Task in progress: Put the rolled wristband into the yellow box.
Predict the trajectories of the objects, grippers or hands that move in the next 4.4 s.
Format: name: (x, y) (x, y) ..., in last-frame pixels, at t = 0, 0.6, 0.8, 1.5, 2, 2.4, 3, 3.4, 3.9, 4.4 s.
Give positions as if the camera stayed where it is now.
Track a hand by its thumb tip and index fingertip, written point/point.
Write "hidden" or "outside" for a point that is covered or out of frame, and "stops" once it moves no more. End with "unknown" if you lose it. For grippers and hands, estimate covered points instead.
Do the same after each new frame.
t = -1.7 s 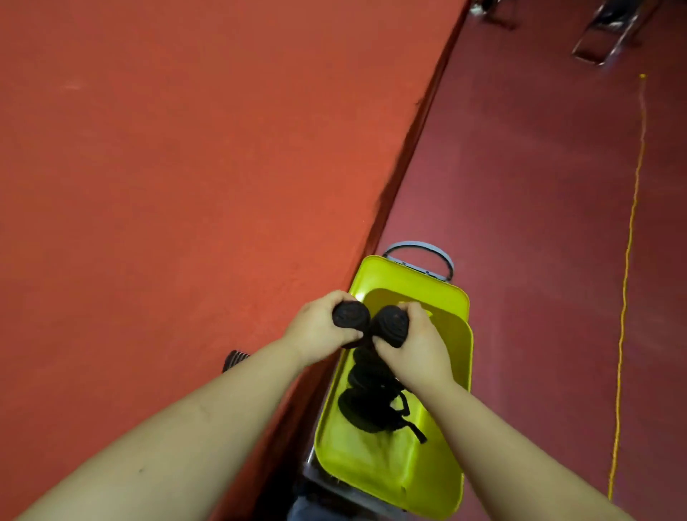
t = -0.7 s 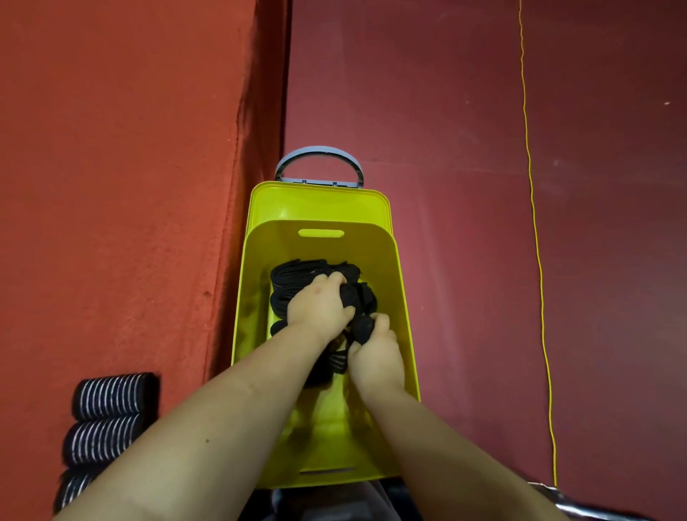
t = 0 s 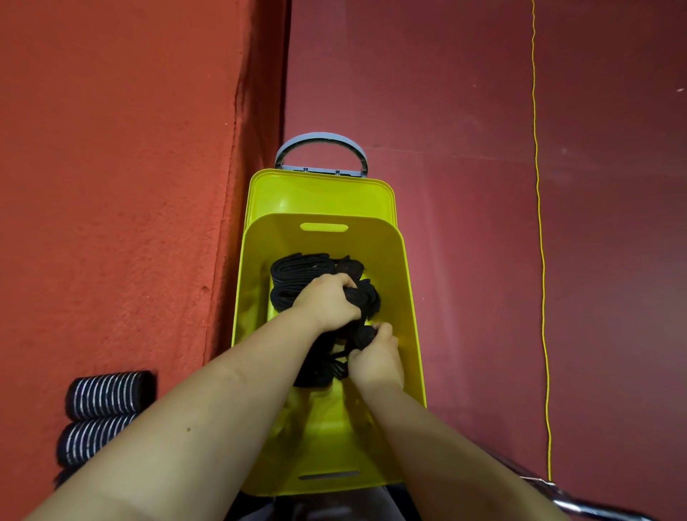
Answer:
rolled black wristband: (364, 337) (361, 323) (360, 321) hidden hidden (359, 328) stops
rolled black striped wristband: hidden hidden hidden hidden outside outside outside outside outside (86, 353)
rolled black striped wristband: (69, 476) (69, 476) (69, 476) (69, 476) (69, 476) (80, 505) outside outside outside (223, 291)
left hand: (359, 309)/(357, 286) (346, 309)/(349, 285) (343, 308)/(345, 286) (256, 263)/(259, 247) outside outside outside outside outside (132, 328)/(95, 313)
right hand: (360, 350)/(371, 328) (356, 332)/(367, 315) (355, 330)/(366, 310) (284, 301)/(292, 270) (56, 407)/(64, 391) (71, 504)/(74, 473) outside/(84, 499) outside outside/(0, 391) (187, 304)/(225, 267)

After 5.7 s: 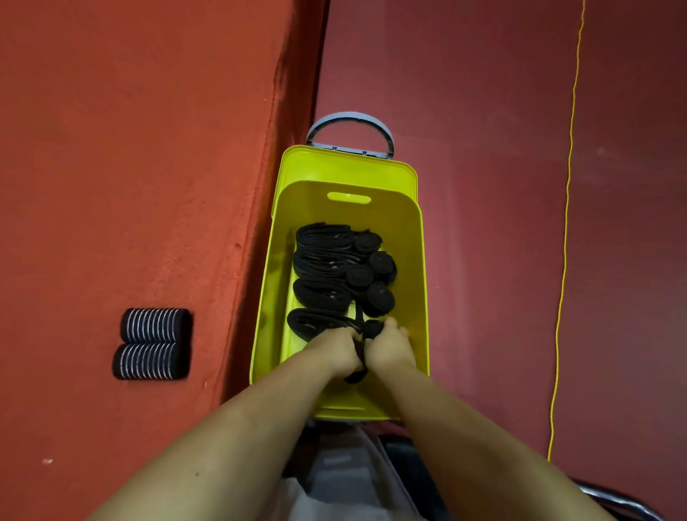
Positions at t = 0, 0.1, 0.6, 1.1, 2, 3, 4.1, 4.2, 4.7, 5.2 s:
rolled black striped wristband: (356, 363) (358, 366) (365, 339) (368, 339) hidden hidden hidden hidden hidden (359, 346)
rolled black striped wristband: (148, 361) (148, 361) (148, 361) (148, 361) (154, 358) (127, 305) (313, 363) (314, 368) (309, 360) (304, 360)
rolled black striped wristband: (153, 325) (153, 325) (153, 325) (153, 325) (153, 325) (179, 297) (333, 362) (334, 364) (329, 357) (334, 358)
left hand: (365, 358)/(362, 342) (364, 360)/(362, 347) (360, 338)/(359, 324) (362, 344)/(362, 319) (119, 361)/(129, 369) (139, 316)/(125, 275) (314, 359)/(307, 342) (311, 360)/(306, 345) (305, 346)/(305, 337) (312, 271)/(311, 245)
right hand: (372, 341)/(381, 323) (371, 336)/(380, 316) (378, 340)/(387, 307) (372, 340)/(383, 314) (155, 315)/(158, 302) (158, 328)/(153, 271) (332, 374)/(336, 345) (335, 373)/(339, 347) (341, 353)/(335, 336) (340, 287)/(347, 252)

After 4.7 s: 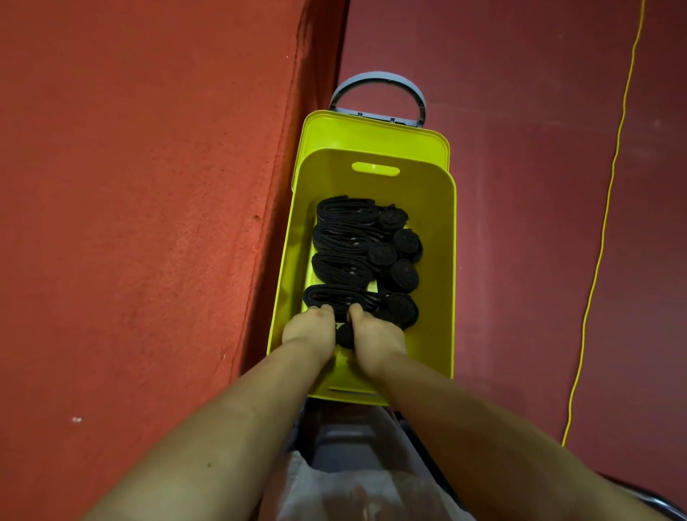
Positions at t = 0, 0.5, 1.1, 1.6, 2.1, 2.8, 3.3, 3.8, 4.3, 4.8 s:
yellow box lid: (374, 141) (374, 141) (374, 141) (372, 156) (375, 144) outside (136, 143) (28, 289) (122, 324) (283, 237)
left hand: (322, 323)/(323, 313) (332, 246)/(332, 219) (282, 105)/(283, 96) (320, 154)/(306, 137) (317, 147)/(295, 135) outside outside outside outside (176, 264)/(180, 238)
right hand: (359, 332)/(353, 315) (362, 265)/(370, 228) (397, 107)/(408, 103) (419, 163)/(437, 150) (434, 157)/(457, 142) outside (118, 254)/(139, 133) outside/(31, 126) (62, 150)/(172, 174) (379, 178)/(387, 200)

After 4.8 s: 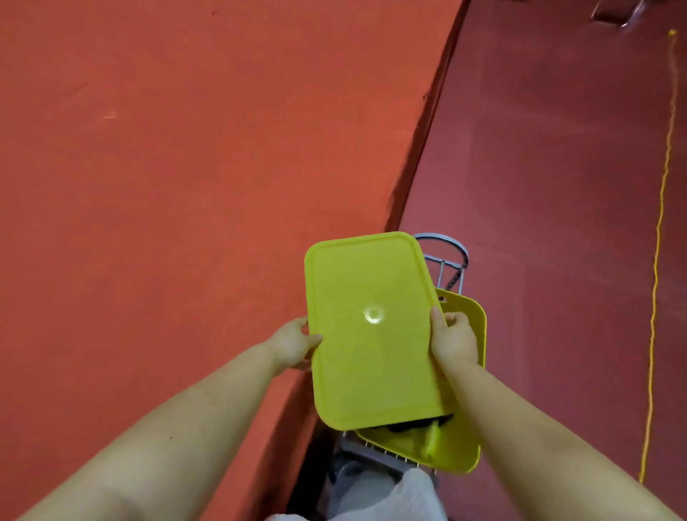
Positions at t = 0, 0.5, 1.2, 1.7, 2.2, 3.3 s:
yellow box lid: (377, 331) (429, 372) (419, 372) (419, 374) (418, 364) (418, 373)
left hand: (321, 335)/(318, 321) (374, 359)/(370, 341) (369, 347)/(367, 332) (390, 296)/(385, 290) (404, 279)/(403, 279) (376, 364)/(366, 353)
right hand: (438, 308)/(441, 320) (490, 382)/(493, 392) (478, 376)/(484, 394) (474, 310)/(481, 316) (461, 293)/(465, 299) (468, 372)/(477, 372)

